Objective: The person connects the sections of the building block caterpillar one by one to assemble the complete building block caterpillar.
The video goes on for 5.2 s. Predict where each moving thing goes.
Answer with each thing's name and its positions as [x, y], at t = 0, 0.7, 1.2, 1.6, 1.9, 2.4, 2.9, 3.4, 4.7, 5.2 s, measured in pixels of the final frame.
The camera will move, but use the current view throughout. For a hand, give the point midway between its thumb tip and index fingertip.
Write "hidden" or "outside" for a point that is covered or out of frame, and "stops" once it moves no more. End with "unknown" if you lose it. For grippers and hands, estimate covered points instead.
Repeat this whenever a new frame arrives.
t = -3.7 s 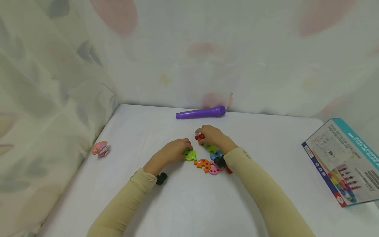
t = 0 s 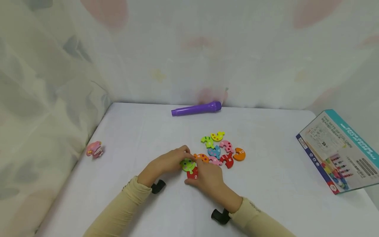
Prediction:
orange spotted number 3 block: [202, 158] [197, 157] [201, 163] [206, 168] [207, 176] stops
pink spotted number 4 block: [215, 161] [215, 161] [215, 161] [215, 161] [215, 161] [215, 161] [215, 161] [215, 161] [212, 169] [205, 164]
right hand: [187, 173] [192, 165] [192, 162] [198, 170] [198, 178] [196, 175] [196, 176] [196, 178] [206, 170] [199, 166]

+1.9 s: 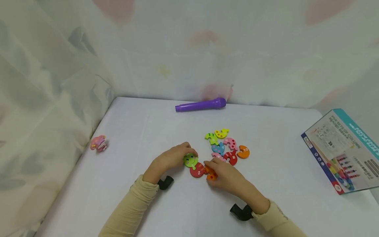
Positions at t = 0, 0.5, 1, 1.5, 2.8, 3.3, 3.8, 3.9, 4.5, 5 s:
pink spotted number 4 block: [217, 157] [217, 157] [217, 157] [217, 157] [216, 166] [210, 161] stops
right hand: [202, 174] [200, 172] [199, 173] [200, 174] [209, 167] [202, 163] [201, 165] [202, 165] [202, 165] [207, 137]

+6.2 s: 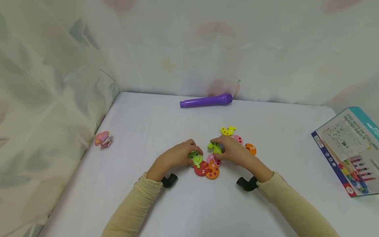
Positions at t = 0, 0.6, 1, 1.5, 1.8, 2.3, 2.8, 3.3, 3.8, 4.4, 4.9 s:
blue block: [224, 144] [224, 144] [224, 144] [224, 144] [224, 144] [222, 141] [226, 141] [226, 152] stops
right hand: [208, 149] [209, 153] [209, 152] [221, 138] [231, 138] [218, 141] [220, 141] [218, 154] [220, 154] [221, 150] [236, 139]

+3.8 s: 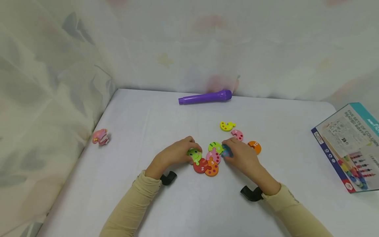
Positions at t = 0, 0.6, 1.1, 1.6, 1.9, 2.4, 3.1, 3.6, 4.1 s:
right hand: [219, 152] [220, 147] [236, 136] [230, 136] [230, 138] [230, 137] [230, 128] [220, 127] [225, 132]

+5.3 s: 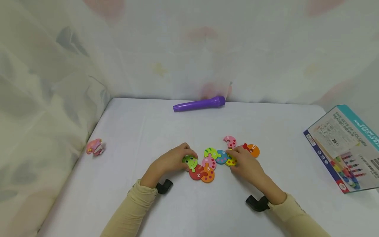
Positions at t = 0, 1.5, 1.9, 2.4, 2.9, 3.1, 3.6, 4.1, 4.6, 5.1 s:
red striped number 8 block: [246, 147] hidden [244, 151] [236, 151] [231, 148] stops
pink spotted number 9 block: [230, 142] [231, 141] [231, 141] [231, 141] [228, 134] [228, 133] [228, 133] [228, 133] [228, 134] [231, 134]
right hand: [225, 160] [229, 142] [238, 152] [232, 153] [226, 150] [225, 152] [226, 151] [227, 149] [221, 135] [225, 135]

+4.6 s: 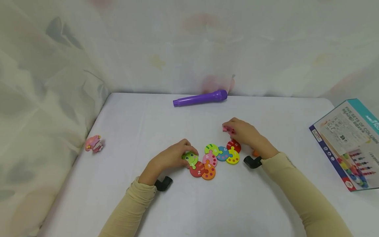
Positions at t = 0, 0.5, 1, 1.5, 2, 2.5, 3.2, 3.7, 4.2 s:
pink spotted number 9 block: [229, 130] [233, 130] [237, 136] stops
orange number 10 tail block: [256, 153] [256, 153] [256, 153] [256, 153] [256, 153] [258, 148] [247, 141] stops
right hand: [222, 130] [226, 131] [230, 139] [229, 140] [236, 138] [251, 150] [242, 142] [242, 144] [241, 135]

